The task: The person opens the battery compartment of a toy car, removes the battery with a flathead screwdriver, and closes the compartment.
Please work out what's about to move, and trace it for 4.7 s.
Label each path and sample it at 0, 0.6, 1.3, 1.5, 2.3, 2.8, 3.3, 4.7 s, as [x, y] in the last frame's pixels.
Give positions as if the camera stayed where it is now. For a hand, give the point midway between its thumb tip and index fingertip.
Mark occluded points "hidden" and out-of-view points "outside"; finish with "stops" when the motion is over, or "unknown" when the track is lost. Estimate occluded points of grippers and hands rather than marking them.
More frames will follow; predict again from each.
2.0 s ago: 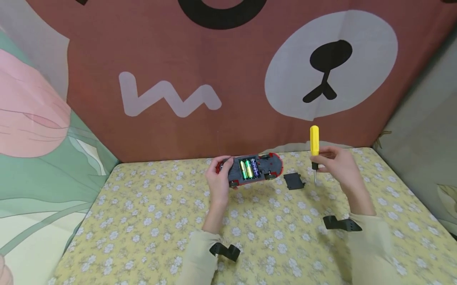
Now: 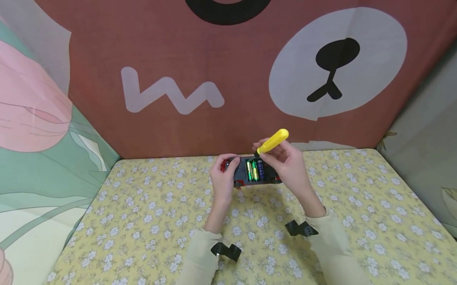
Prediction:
yellow-handled screwdriver: [268, 146] [274, 142] [282, 138] [283, 138] [280, 144] [277, 149] [276, 152] [273, 158]
right hand: [262, 149] [268, 144] [276, 142] [277, 142] [272, 148] [270, 153] [268, 162] [264, 166]

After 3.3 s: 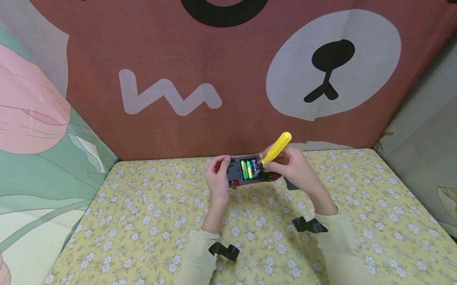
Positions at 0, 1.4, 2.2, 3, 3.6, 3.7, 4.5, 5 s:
yellow-handled screwdriver: [273, 152] [271, 158] [272, 190] [264, 175] [278, 146] [280, 145] [282, 144] [283, 143]
right hand: [266, 162] [262, 166] [262, 193] [257, 178] [269, 154] [270, 152] [272, 149] [272, 149]

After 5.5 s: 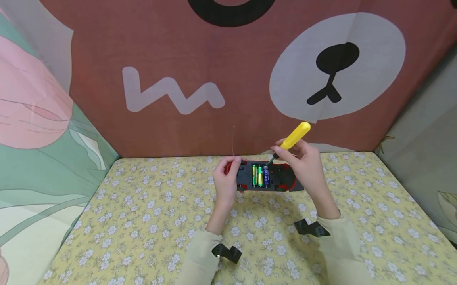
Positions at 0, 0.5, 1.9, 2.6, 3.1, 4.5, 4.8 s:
yellow-handled screwdriver: [289, 142] [294, 143] [298, 147] [310, 141] [313, 141] [333, 160] [332, 162]
right hand: [278, 147] [281, 146] [288, 145] [299, 140] [308, 139] [328, 150] [330, 154]

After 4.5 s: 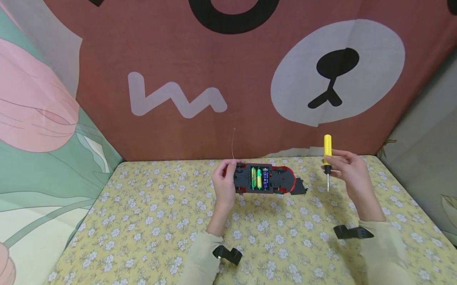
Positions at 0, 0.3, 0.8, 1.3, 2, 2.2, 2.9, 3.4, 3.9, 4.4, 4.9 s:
yellow-handled screwdriver: [328, 160] [328, 162] [327, 169] [325, 176] [305, 180] stops
right hand: [329, 153] [331, 157] [330, 164] [329, 172] [316, 183] [313, 187] [318, 173] [297, 151] [262, 164] [257, 170] [257, 171]

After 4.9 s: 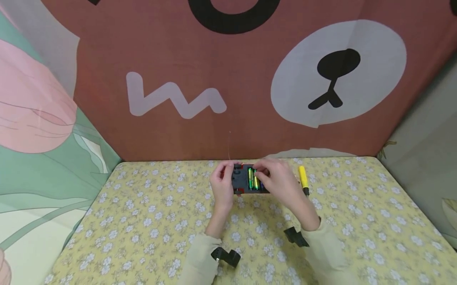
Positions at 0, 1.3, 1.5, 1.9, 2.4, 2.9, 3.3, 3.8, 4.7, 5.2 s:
red and black toy car: [256, 179] [258, 181] [258, 181] [258, 181] [257, 180] [256, 179] [256, 179] [255, 179] [252, 177] [244, 175]
green battery: [251, 178] [253, 181] [252, 180] [253, 179] [251, 180] [251, 179] [251, 179] [250, 178] [267, 162] [276, 159]
left hand: [237, 163] [239, 164] [239, 164] [239, 164] [238, 164] [236, 164] [236, 163] [235, 163] [232, 162] [223, 162]
right hand: [256, 173] [256, 173] [256, 173] [258, 172] [253, 174] [252, 173] [251, 173] [250, 172] [269, 154] [278, 150]

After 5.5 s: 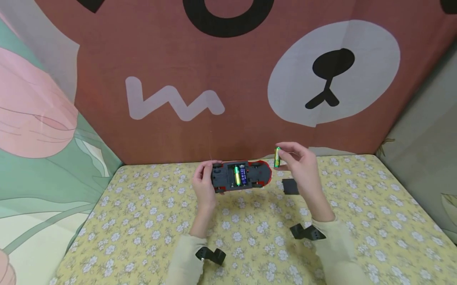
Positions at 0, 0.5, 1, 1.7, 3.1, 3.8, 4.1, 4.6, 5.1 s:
red and black toy car: [237, 176] [229, 178] stops
green battery: [277, 157] [278, 159] [277, 162] [273, 172] [268, 188] stops
left hand: [216, 162] [208, 166] stops
right hand: [278, 148] [280, 151] [280, 155] [275, 164] [268, 180] [269, 184] [269, 185] [271, 180] [273, 169]

